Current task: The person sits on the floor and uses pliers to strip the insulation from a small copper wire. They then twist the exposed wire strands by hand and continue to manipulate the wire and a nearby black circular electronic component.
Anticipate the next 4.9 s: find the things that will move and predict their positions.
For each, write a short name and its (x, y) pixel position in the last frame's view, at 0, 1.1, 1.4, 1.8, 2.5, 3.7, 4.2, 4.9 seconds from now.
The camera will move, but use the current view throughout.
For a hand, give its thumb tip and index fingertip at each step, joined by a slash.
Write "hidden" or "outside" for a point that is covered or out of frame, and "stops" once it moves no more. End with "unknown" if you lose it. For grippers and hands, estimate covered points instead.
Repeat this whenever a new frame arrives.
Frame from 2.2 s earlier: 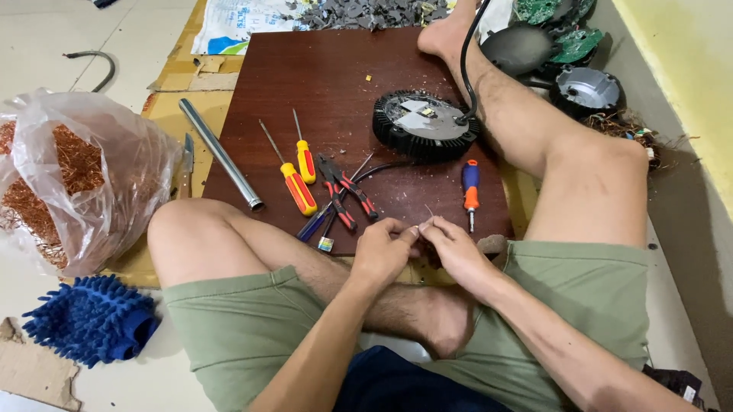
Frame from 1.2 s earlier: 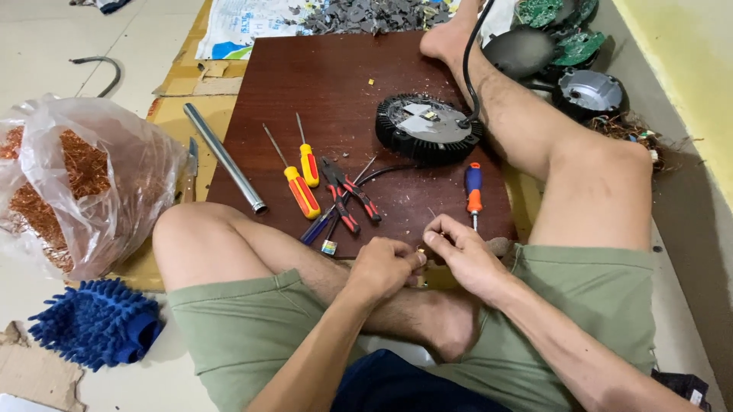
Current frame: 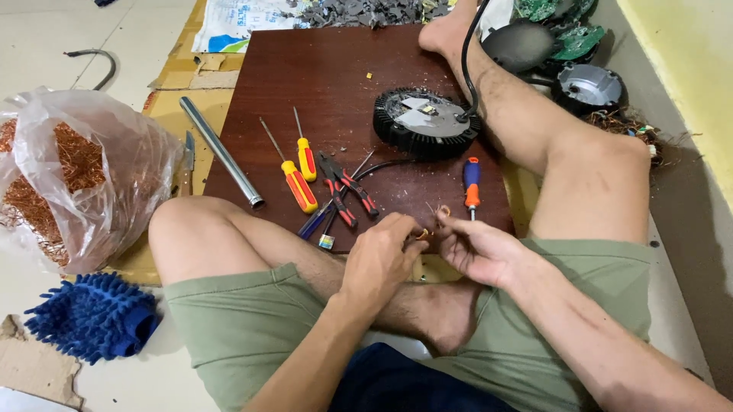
small yellow ring core: (421, 233) (441, 248) (422, 224) (428, 223) (402, 222) (411, 225) (432, 243) (415, 219)
thin copper wire strand: (441, 215) (446, 207) (429, 201) (455, 207) (417, 227) (420, 229) (431, 252) (424, 221)
left hand: (420, 244)/(418, 236) (446, 255)/(445, 259) (421, 222)/(424, 232) (426, 221)/(433, 234) (400, 217)/(402, 227) (409, 223)/(417, 237) (432, 245)/(428, 249) (412, 219)/(414, 231)
right hand: (441, 215)/(441, 220) (447, 196)/(457, 213) (435, 199)/(434, 201) (457, 200)/(458, 211) (437, 231)/(420, 226) (434, 235)/(434, 237) (437, 239)/(423, 245) (434, 227)/(440, 228)

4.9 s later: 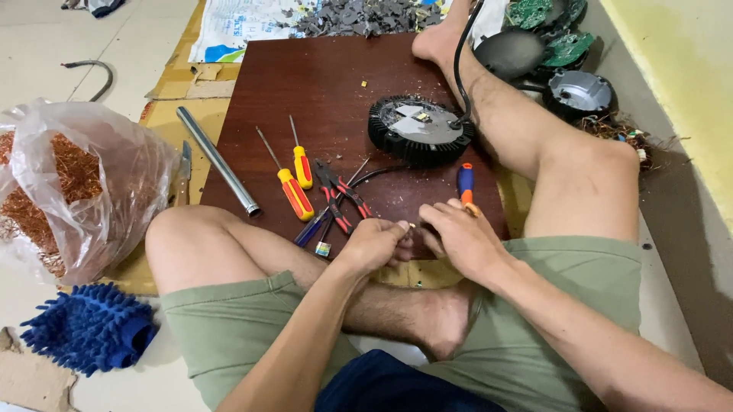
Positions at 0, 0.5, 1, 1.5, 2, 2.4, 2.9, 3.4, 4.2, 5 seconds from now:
small yellow ring core: (410, 225) (412, 246) (403, 199) (430, 242) (395, 208) (401, 213) (412, 231) (410, 231) (397, 232) (397, 248)
thin copper wire strand: (419, 228) (422, 252) (415, 206) (423, 226) (412, 223) (419, 220) (421, 230) (418, 235) (408, 240) (404, 258)
left hand: (407, 226)/(409, 238) (408, 244)/(403, 247) (400, 197)/(400, 208) (427, 241)/(423, 253) (389, 205)/(390, 216) (397, 211)/(397, 221) (413, 239)/(412, 230) (411, 234)/(412, 231) (395, 239)/(402, 240) (395, 239)/(398, 243)
right hand: (429, 233)/(435, 234) (414, 238)/(415, 238) (419, 212)/(423, 216) (426, 210)/(425, 224) (430, 230)/(437, 237) (428, 221)/(430, 228) (423, 235)/(436, 243) (428, 237)/(412, 237) (424, 242)/(419, 252) (419, 257)/(422, 269)

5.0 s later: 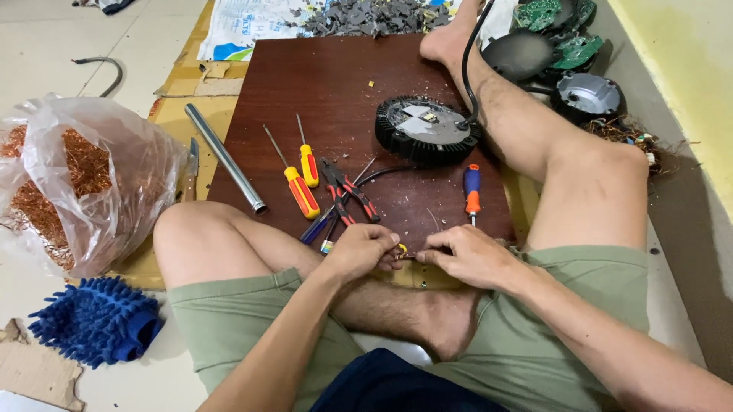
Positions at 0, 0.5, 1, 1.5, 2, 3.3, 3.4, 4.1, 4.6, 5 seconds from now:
small yellow ring core: (402, 247) (406, 233) (406, 231) (412, 222) hidden (404, 233) (409, 232) (397, 232) (410, 243) (413, 211)
thin copper wire strand: (409, 257) (413, 245) (416, 237) (422, 230) (432, 232) (420, 242) (423, 242) (419, 229) (422, 232) (424, 222)
left hand: (400, 238)/(402, 243) (404, 221)/(399, 223) (405, 233)/(410, 243) (424, 238)/(409, 227) (417, 230)/(409, 226) (408, 242)/(404, 233) (410, 243)/(404, 237) (399, 233)/(403, 223) (407, 246)/(414, 251) (410, 212)/(408, 209)
right hand: (424, 257)/(427, 269) (426, 246)/(433, 256) (427, 236)/(431, 251) (436, 232)/(435, 248) (442, 231)/(442, 255) (424, 248)/(438, 255) (429, 251)/(438, 255) (437, 232)/(442, 245) (434, 219)/(429, 219) (428, 228)/(435, 248)

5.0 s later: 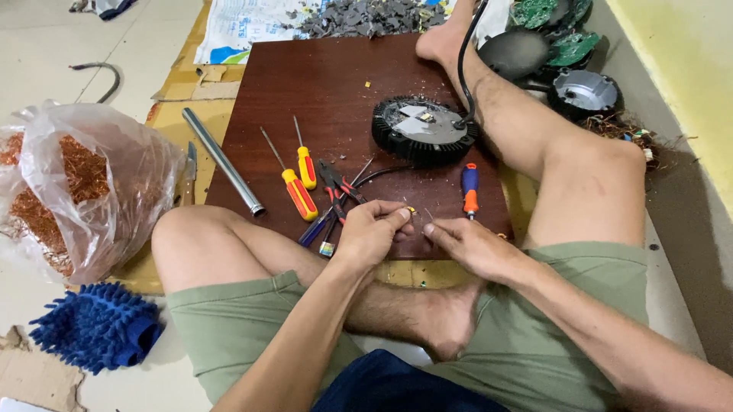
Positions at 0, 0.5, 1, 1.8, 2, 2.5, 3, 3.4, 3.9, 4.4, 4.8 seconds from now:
small yellow ring core: (410, 211) (415, 216) (418, 209) (416, 209) (407, 206) (409, 212) (409, 203) (407, 209) (416, 198) (391, 199) (392, 207)
thin copper wire strand: (421, 222) (422, 203) (426, 213) (422, 210) (414, 209) (415, 214) (415, 214) (420, 194) (426, 202) (448, 175) (455, 173)
left hand: (407, 212)/(406, 209) (414, 219)/(412, 214) (412, 207)/(411, 203) (414, 211)/(419, 212) (405, 208)/(406, 206) (402, 212)/(403, 204) (404, 200)/(403, 192) (404, 207)/(402, 203) (408, 193)/(405, 189) (387, 195)/(383, 190) (394, 206)/(395, 205)
right hand: (425, 227)/(432, 248) (436, 189)/(428, 206) (428, 212)/(433, 235) (419, 205)/(418, 212) (420, 214)/(417, 219) (422, 220)/(423, 230) (417, 214)/(427, 235) (429, 191)/(431, 199) (431, 206)/(427, 214) (451, 180)/(441, 183) (461, 173)/(449, 175)

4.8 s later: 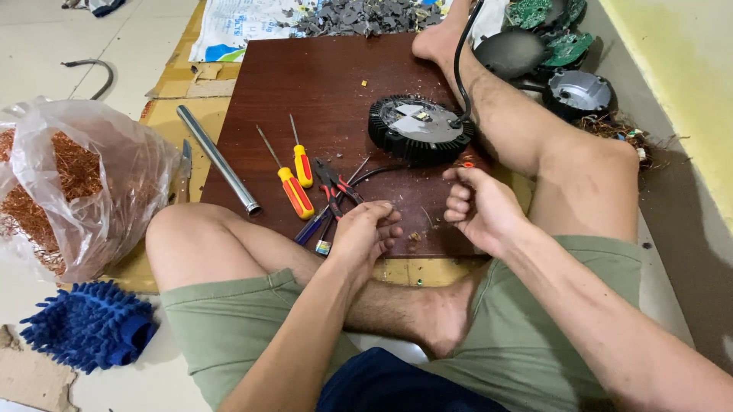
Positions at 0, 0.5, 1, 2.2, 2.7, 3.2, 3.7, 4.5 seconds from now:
small yellow ring core: (389, 207) (390, 217) (391, 227) hidden hidden hidden hidden hidden
thin copper wire strand: (451, 174) (461, 205) (459, 216) hidden hidden (400, 209) (405, 218) (430, 214)
left hand: (391, 206)/(391, 205) (389, 234)/(391, 229) (383, 217)/(392, 217) (417, 159)/(424, 131) (406, 242)/(394, 236) (375, 236)/(377, 228) (413, 234)/(404, 219) (402, 235)/(411, 247)
right hand: (457, 174)/(445, 176) (467, 199)/(456, 201) (461, 202)/(452, 207) (370, 270)/(376, 279) (449, 203)/(445, 204) (437, 184)/(426, 231) (414, 211)/(409, 217) (457, 194)/(454, 204)

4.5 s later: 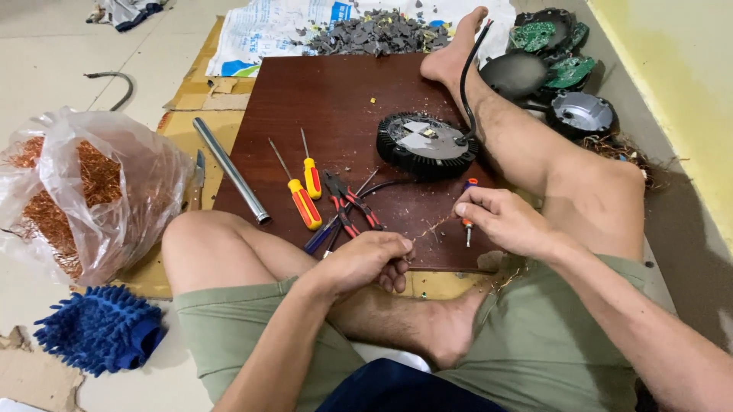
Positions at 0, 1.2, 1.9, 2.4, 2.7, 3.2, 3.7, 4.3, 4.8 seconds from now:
thin copper wire strand: (435, 227) (413, 229) (423, 210) (514, 209) (543, 233) (432, 220) (436, 227) (430, 230) (425, 229)
left hand: (408, 247)/(417, 258) (405, 229)/(413, 232) (416, 213)/(422, 206) (408, 222)/(412, 223) (403, 214)/(408, 218) (417, 214)/(419, 216) (429, 230)/(434, 231) (415, 216)/(415, 221) (409, 203)/(412, 213)
right hand: (462, 208)/(459, 218) (425, 223)/(431, 238) (422, 214)/(443, 228) (423, 216)/(430, 222) (429, 244)/(441, 250) (439, 201)/(442, 213) (448, 218)/(438, 224) (435, 248)/(434, 249) (423, 263)/(432, 283)

